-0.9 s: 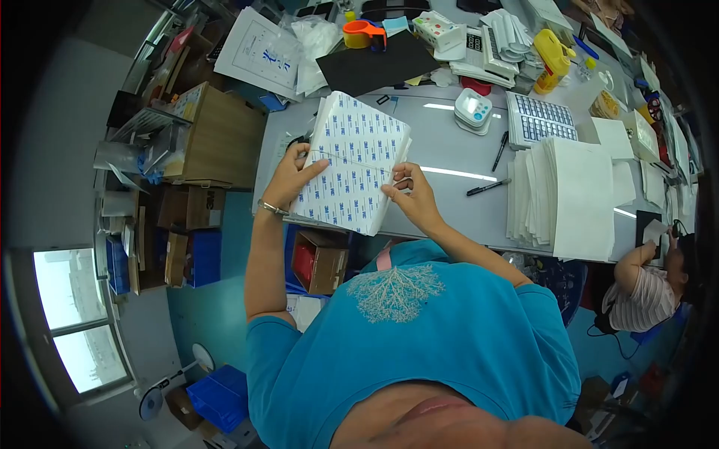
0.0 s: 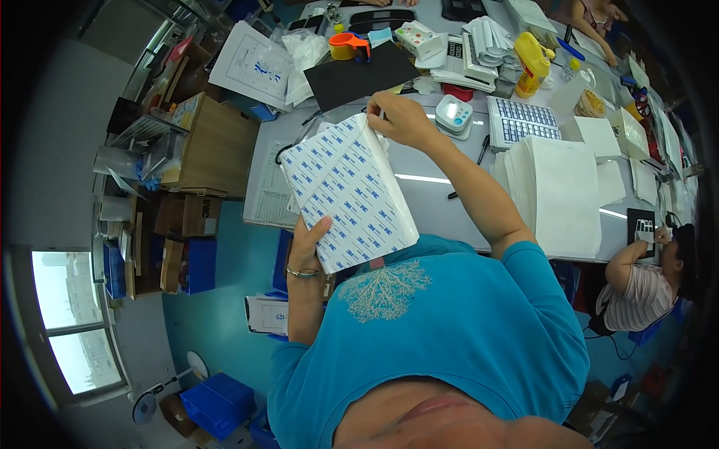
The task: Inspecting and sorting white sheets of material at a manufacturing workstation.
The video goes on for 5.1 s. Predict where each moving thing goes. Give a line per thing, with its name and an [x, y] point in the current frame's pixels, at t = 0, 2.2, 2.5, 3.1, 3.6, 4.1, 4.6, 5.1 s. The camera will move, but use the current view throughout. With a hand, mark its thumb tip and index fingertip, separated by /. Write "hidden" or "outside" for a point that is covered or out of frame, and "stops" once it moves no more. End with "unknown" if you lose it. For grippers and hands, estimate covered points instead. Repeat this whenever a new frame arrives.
stack of white adhesive sheets with blue-printed backing: [348, 193] [362, 215] [364, 220] [396, 216] [450, 250] [458, 258] [456, 256] [453, 252]
white sheet with handwritten "6600 pcs": hidden [364, 212] [365, 218] [396, 216] [450, 250] [458, 258] [456, 256] [453, 252]
black marker: [454, 195] [454, 195] [454, 195] [454, 195] [454, 195] [481, 184] [478, 140] [463, 98]
black pen: [483, 149] [483, 149] [483, 149] [483, 149] [483, 149] [483, 149] [485, 144] [469, 98]
left hand: [328, 218]/[329, 197] [311, 209]/[339, 193] [339, 222]/[347, 202] [383, 222]/[401, 182] [418, 236]/[417, 214] [472, 194]/[471, 176] [476, 156]/[468, 148] [475, 114]/[461, 107]
right hand: [372, 117]/[376, 115] [400, 201]/[403, 189] [398, 204]/[395, 187] [450, 218]/[445, 190] [472, 275]/[476, 265] [460, 284]/[459, 279] [461, 284]/[461, 279] [464, 282]/[464, 277]

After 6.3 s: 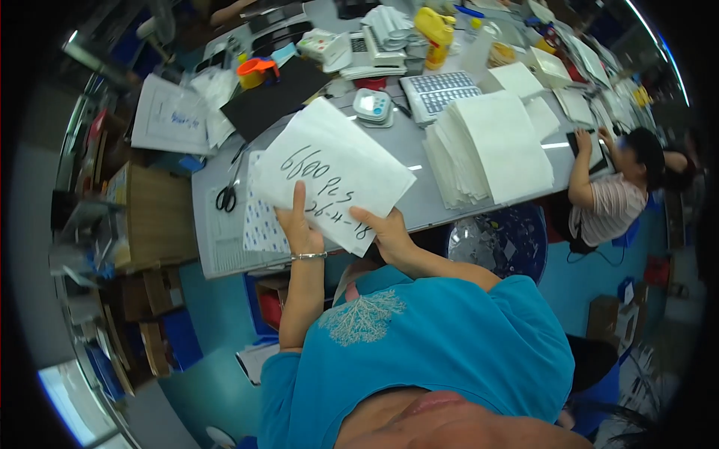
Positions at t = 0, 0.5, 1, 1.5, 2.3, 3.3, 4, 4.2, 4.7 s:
stack of white adhesive sheets with blue-printed backing: [331, 175] [434, 152] [502, 140] [482, 132] [286, 197] [290, 197] [291, 197] [291, 197] [290, 228]
white sheet with handwritten "6600 pcs": [331, 175] [434, 152] [503, 139] [484, 132] [286, 197] [288, 197] [287, 197] [284, 196] [254, 161]
left hand: [306, 184]/[293, 175] [424, 143]/[401, 128] [489, 125]/[479, 118] [463, 114]/[449, 105] [241, 183]/[205, 169] [266, 154]/[262, 145] [264, 145]/[257, 148] [261, 139]/[253, 145] [211, 154]/[210, 141]
right hand: [358, 210]/[360, 194] [462, 188]/[466, 176] [516, 161]/[512, 159] [506, 164]/[508, 152] [317, 216]/[328, 197] [317, 218]/[327, 200] [317, 217]/[327, 201] [318, 217]/[328, 201] [321, 221]/[335, 188]

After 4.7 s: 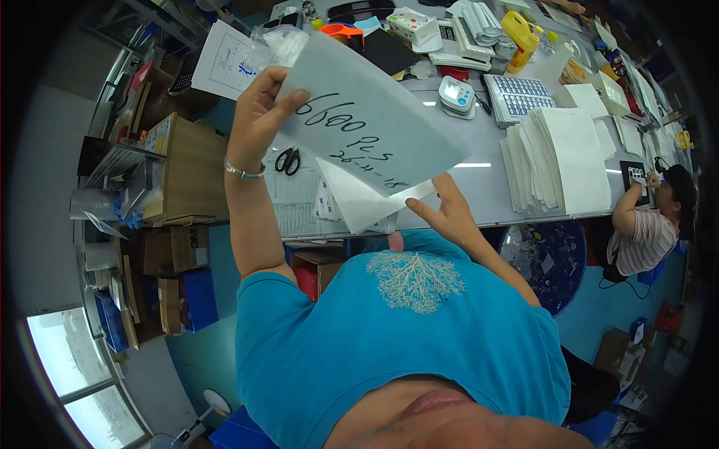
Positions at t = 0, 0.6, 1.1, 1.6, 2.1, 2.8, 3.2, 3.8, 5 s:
stack of white adhesive sheets with blue-printed backing: [371, 202] [358, 151] stops
white sheet with handwritten "6600 pcs": [362, 120] [357, 153] [373, 164] [513, 173] [572, 246] [572, 252] [565, 251] [569, 255] [575, 269]
left hand: [312, 101]/[309, 88] [306, 183]/[288, 168] [347, 187]/[335, 169] [472, 201]/[471, 162] [564, 256]/[561, 235] [569, 265]/[565, 257] [557, 252]/[556, 242] [565, 261]/[564, 246] [572, 273]/[569, 262]
right hand: [411, 200]/[423, 168] [418, 165]/[421, 129] [433, 163]/[429, 142] [542, 205]/[543, 194] [581, 279]/[581, 269] [559, 298]/[560, 295] [566, 301]/[560, 291] [568, 300]/[566, 287] [574, 297]/[570, 294]

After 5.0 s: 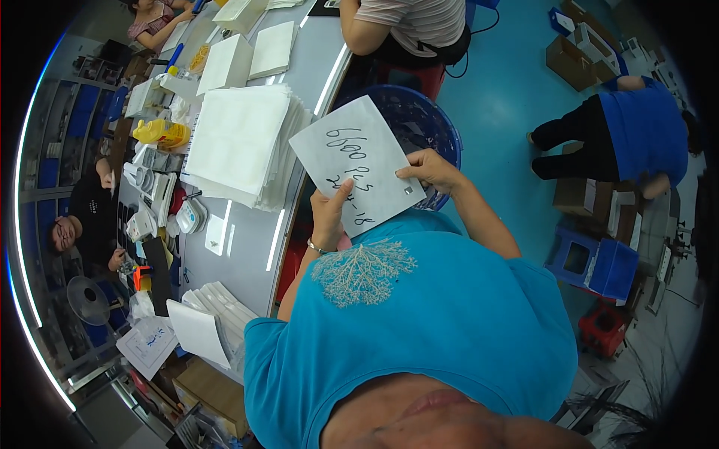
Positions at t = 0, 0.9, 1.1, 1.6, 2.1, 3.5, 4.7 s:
white sheet with handwritten "6600 pcs": [358, 165] [362, 171] [364, 172] [373, 174] [371, 177] [376, 178] [382, 191]
left hand: [352, 181]/[347, 172] [358, 190]/[352, 180] [359, 190]/[354, 181] [366, 193]/[361, 183] [367, 195]/[362, 185] [370, 194]/[366, 187] [379, 205]/[373, 198]
right hand: [399, 173]/[398, 172] [395, 164]/[396, 168] [397, 160]/[401, 164] [397, 150]/[396, 151] [404, 138]/[403, 140] [394, 118]/[387, 115] [388, 131]/[383, 124]

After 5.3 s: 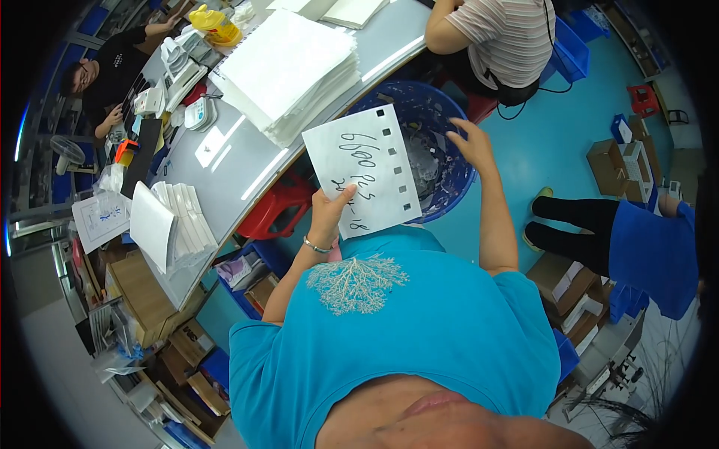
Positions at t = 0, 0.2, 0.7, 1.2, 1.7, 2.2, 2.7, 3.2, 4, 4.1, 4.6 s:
white sheet with handwritten "6600 pcs": [364, 172] [334, 166] [254, 153] [254, 162] stops
blank white sheet: [153, 226] [153, 226] [153, 226] [153, 226] [150, 224] [145, 224] [218, 199] [338, 191] [388, 189] [392, 189] [403, 192]
left hand: [356, 188]/[353, 178] [324, 189]/[322, 177] [221, 208]/[217, 199] [171, 247]/[156, 243] [174, 243]/[163, 235] [158, 249]/[152, 242] [214, 226]/[216, 207] [318, 190]/[323, 173] [372, 183]/[372, 179] [375, 184]/[375, 184] [387, 187]/[386, 185]
right hand: [446, 135]/[447, 123] [423, 144]/[425, 135] [284, 165]/[289, 165] [179, 207]/[178, 196] [181, 206]/[180, 199] [150, 205]/[159, 202] [244, 196]/[242, 171] [390, 110]/[347, 129] [436, 141]/[424, 136] [438, 141]/[427, 137] [444, 144]/[440, 145]

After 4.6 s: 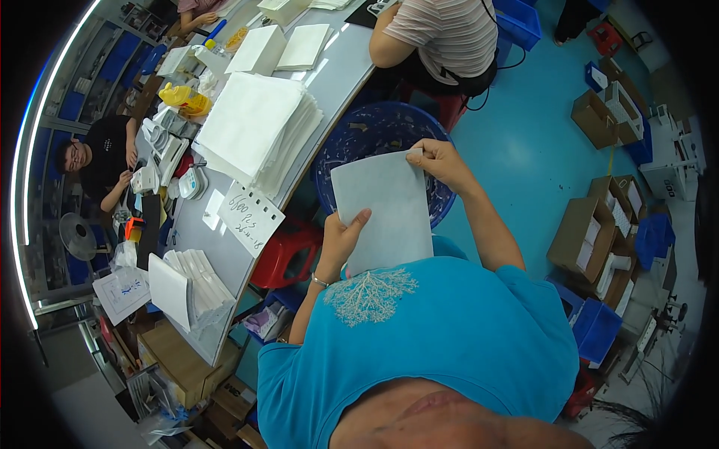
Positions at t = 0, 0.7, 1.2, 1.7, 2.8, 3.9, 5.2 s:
blank white sheet: [383, 211] [363, 196] [355, 189] [358, 188] [352, 187] [350, 187] [344, 186]
left hand: [367, 210]/[367, 209] [347, 195]/[349, 194] [338, 185]/[342, 186] [342, 187]/[346, 187] [335, 186]/[338, 185] [331, 186]/[332, 184] [327, 189]/[327, 185]
right hand: [408, 155]/[407, 158] [391, 161]/[388, 154] [386, 151]/[380, 146] [384, 157]/[388, 157] [383, 187]/[388, 186] [385, 205]/[383, 199] [391, 216]/[389, 212]

